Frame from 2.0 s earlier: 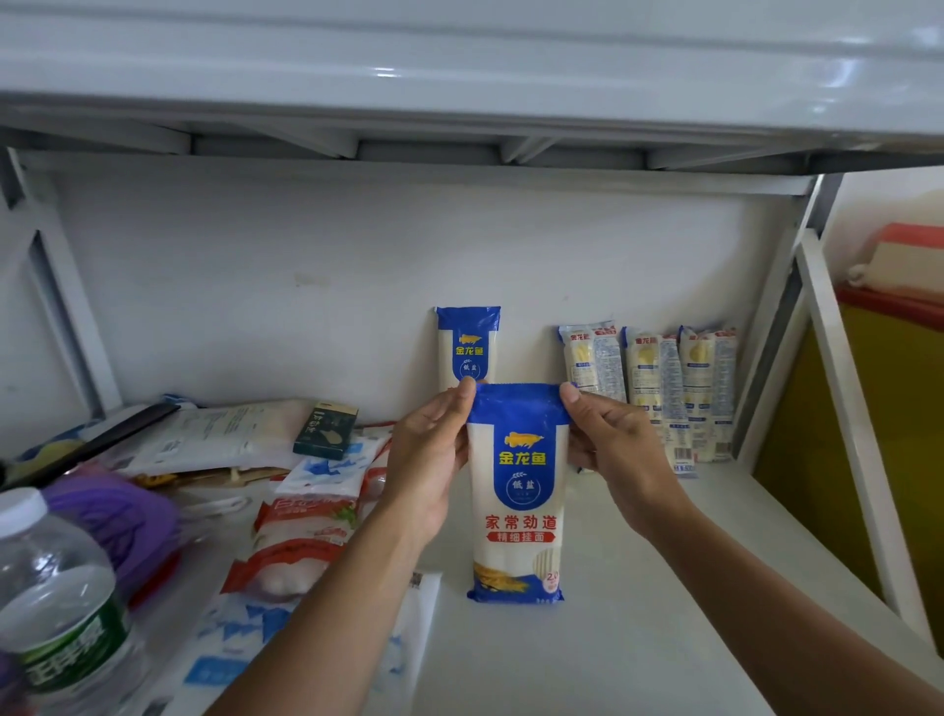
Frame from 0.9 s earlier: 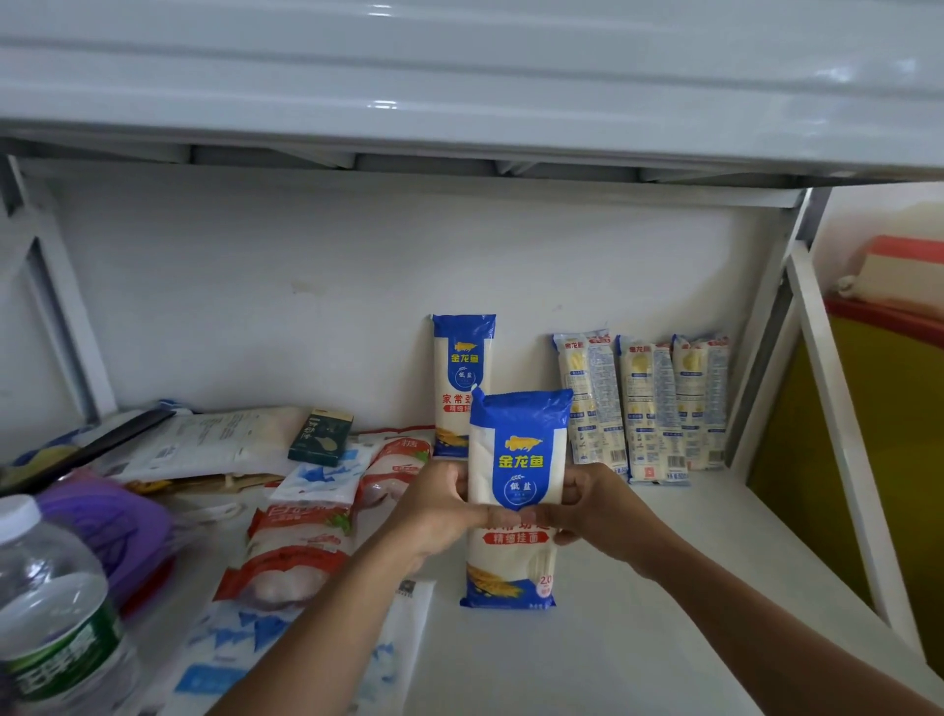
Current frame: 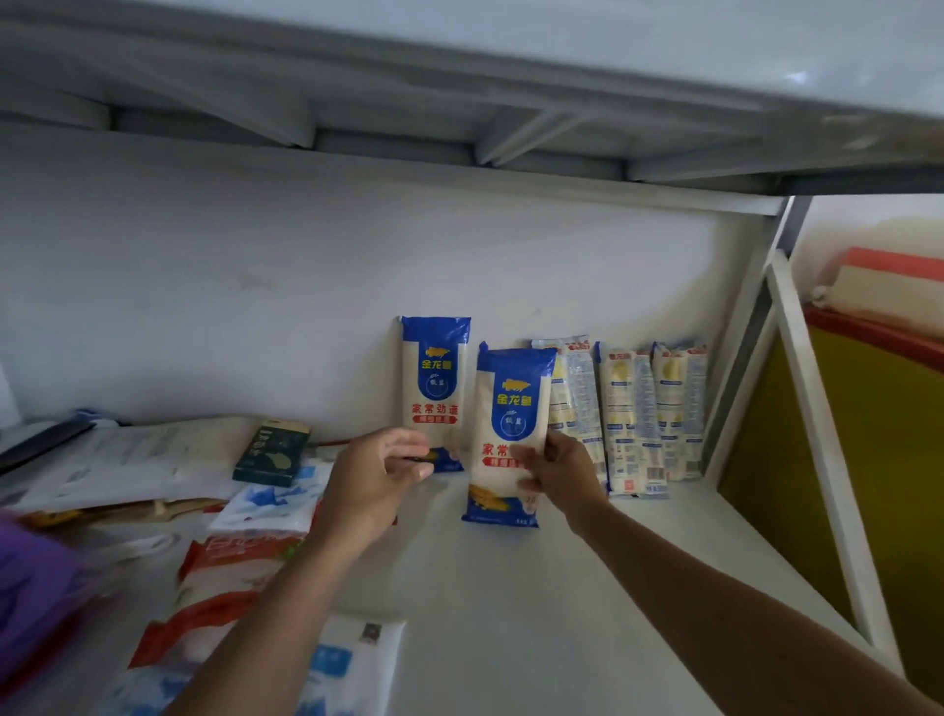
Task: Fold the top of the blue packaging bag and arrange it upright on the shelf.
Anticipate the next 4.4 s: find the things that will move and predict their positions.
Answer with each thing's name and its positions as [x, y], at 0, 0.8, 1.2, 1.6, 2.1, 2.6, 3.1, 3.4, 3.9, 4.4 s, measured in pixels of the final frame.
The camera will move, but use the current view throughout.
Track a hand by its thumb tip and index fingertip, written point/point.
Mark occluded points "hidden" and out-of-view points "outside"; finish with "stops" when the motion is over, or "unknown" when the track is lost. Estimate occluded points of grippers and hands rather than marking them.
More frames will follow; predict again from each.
blue and white noodle bag: [509, 437] [497, 398] stops
blue and white noodle bag: [575, 406] [575, 406] [575, 406] [575, 406] [575, 406] [571, 419] [551, 508] [553, 553] [577, 543] [595, 551]
left hand: [430, 465]/[429, 439] [415, 490]/[425, 449] [433, 499]/[439, 458] [437, 507]/[446, 463] [475, 523]/[473, 469] [494, 530]/[488, 472] [490, 530]/[493, 520] [488, 506]/[505, 513] [557, 489]/[513, 465] [554, 454]/[537, 439]
right hand: [514, 449]/[519, 439] [507, 407]/[512, 407] [509, 405]/[513, 409] [506, 404]/[508, 407] [561, 437]/[594, 403] [554, 440]/[588, 412] [543, 532]/[547, 474] [536, 542]/[525, 494] [559, 525]/[554, 481] [591, 451]/[578, 438]

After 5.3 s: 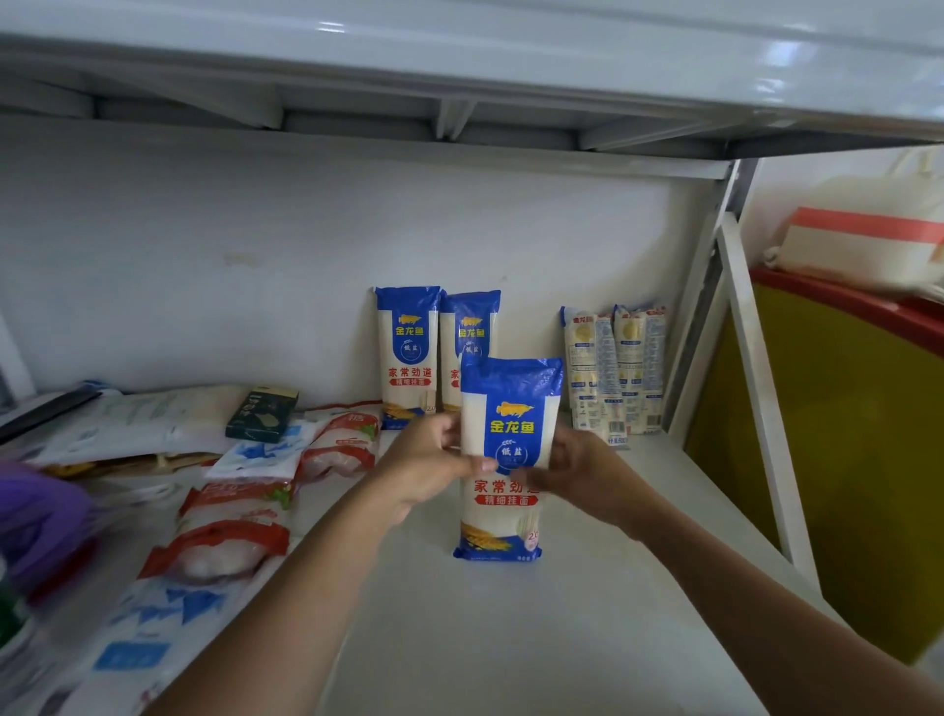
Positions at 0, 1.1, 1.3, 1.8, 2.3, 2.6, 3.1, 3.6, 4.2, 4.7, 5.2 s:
blue and white noodle bag: [506, 459] [530, 371] [527, 362] stops
blue and white noodle bag: [594, 378] [594, 378] [594, 378] [594, 378] [594, 378] [590, 378] [593, 388] [536, 450] [511, 473] [530, 473] [532, 476]
left hand: [499, 463]/[488, 427] [462, 446]/[454, 395] [456, 447]/[450, 396] [462, 447]/[456, 399] [486, 462]/[480, 410] [494, 465]/[483, 408] [491, 471]/[477, 408] [496, 478]/[497, 456] [523, 471]/[498, 431] [534, 419]/[515, 400] [523, 396]/[515, 397]
right hand: [512, 470]/[511, 442] [534, 392]/[540, 388] [536, 385]/[540, 384] [527, 378]/[532, 377] [586, 394]/[605, 368] [565, 409]/[617, 384] [580, 419]/[610, 393] [531, 493]/[545, 444] [523, 505]/[512, 476] [527, 486]/[525, 450] [546, 410]/[540, 390]

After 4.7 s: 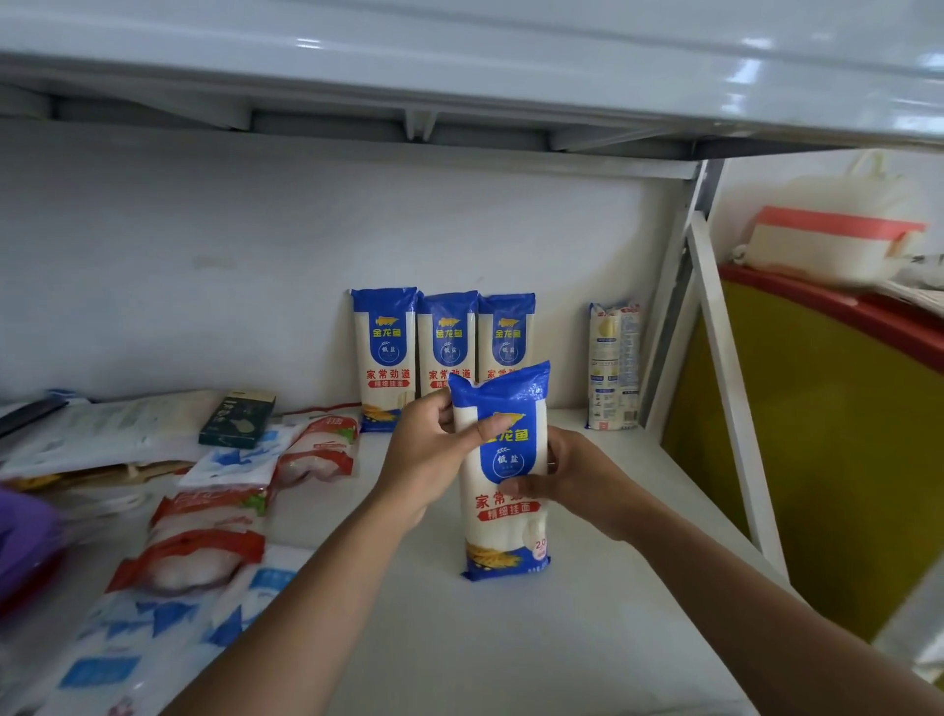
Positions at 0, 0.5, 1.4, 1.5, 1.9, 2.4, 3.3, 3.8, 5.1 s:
blue and white noodle bag: [504, 472] [506, 475] [508, 478] [513, 477] [513, 478] [516, 476] [509, 482] [509, 484] [541, 429]
left hand: [506, 419]/[488, 400] [495, 396]/[488, 397] [464, 366]/[483, 377] [473, 375]/[485, 373] [505, 433]/[497, 412] [515, 425]/[502, 404] [487, 391]/[485, 373] [482, 379]/[479, 380] [495, 448]/[474, 411]
right hand: [502, 485]/[499, 449] [517, 409]/[512, 389] [552, 367]/[536, 384] [556, 369]/[549, 380] [522, 418]/[520, 414] [539, 395]/[531, 388] [550, 392]/[540, 367] [558, 385]/[548, 375] [536, 445]/[541, 430]

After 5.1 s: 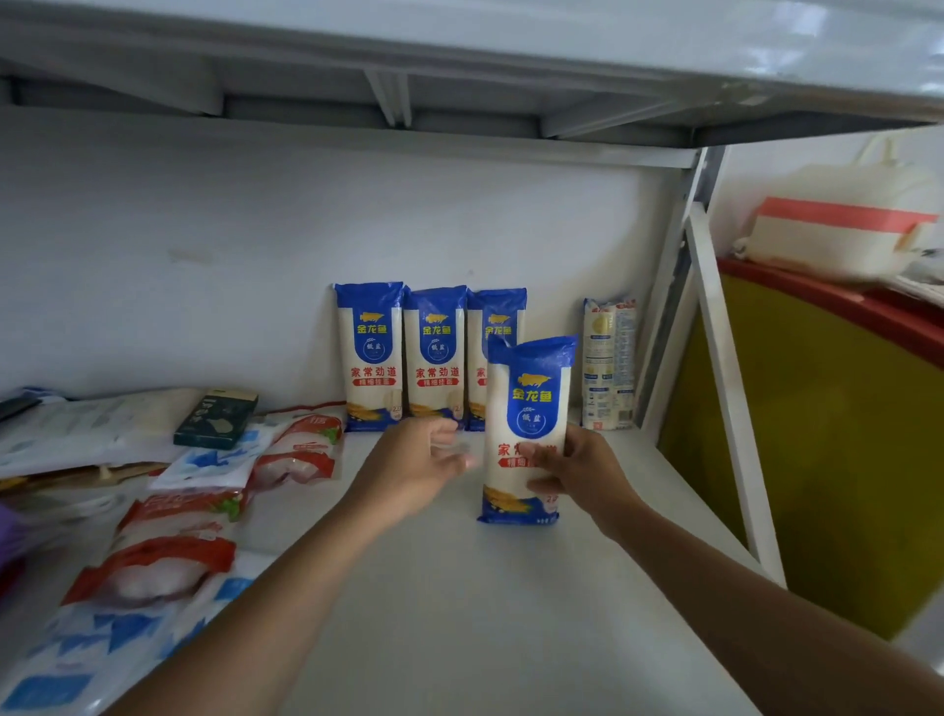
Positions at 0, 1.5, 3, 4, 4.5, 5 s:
blue and white noodle bag: [527, 431] [547, 353] stops
blue and white noodle bag: [609, 363] [609, 363] [621, 372] [444, 510] [454, 496] [452, 499]
left hand: [477, 452]/[457, 413] [458, 454]/[458, 410] [473, 479]/[469, 411] [483, 507]/[477, 419] [526, 447]/[501, 399] [516, 436]/[490, 393]
right hand: [522, 448]/[528, 433] [553, 364]/[556, 363] [599, 402]/[636, 388] [488, 538]/[469, 472] [501, 444]/[498, 410] [520, 410]/[508, 397]

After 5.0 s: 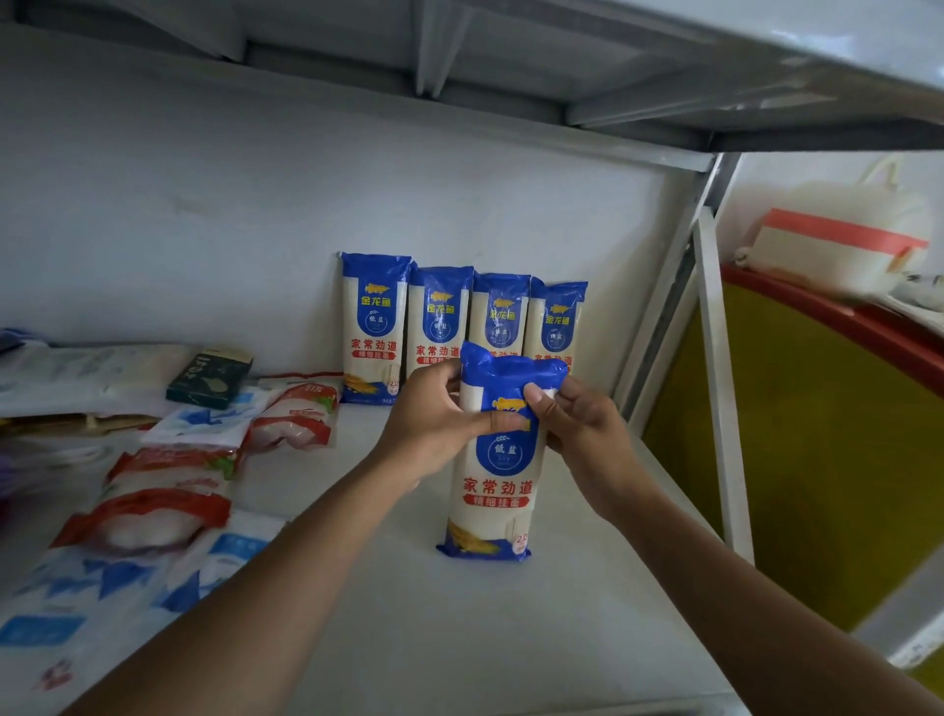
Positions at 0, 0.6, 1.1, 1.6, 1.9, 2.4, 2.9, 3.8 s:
blue and white noodle bag: [499, 453] [498, 459] [500, 458] [501, 458] [524, 437] [632, 381] [605, 354] [602, 353]
left hand: [527, 413]/[504, 370] [485, 361]/[491, 347] [477, 351]/[488, 347] [514, 409]/[505, 385] [517, 410]/[503, 376] [498, 424]/[478, 386] [490, 434]/[466, 415] [435, 439]/[414, 412]
right hand: [532, 388]/[518, 376] [546, 373]/[536, 358] [566, 361]/[547, 352] [488, 489]/[497, 454] [510, 461]/[518, 437] [614, 397]/[631, 385] [593, 371]/[603, 363] [575, 401]/[609, 388]

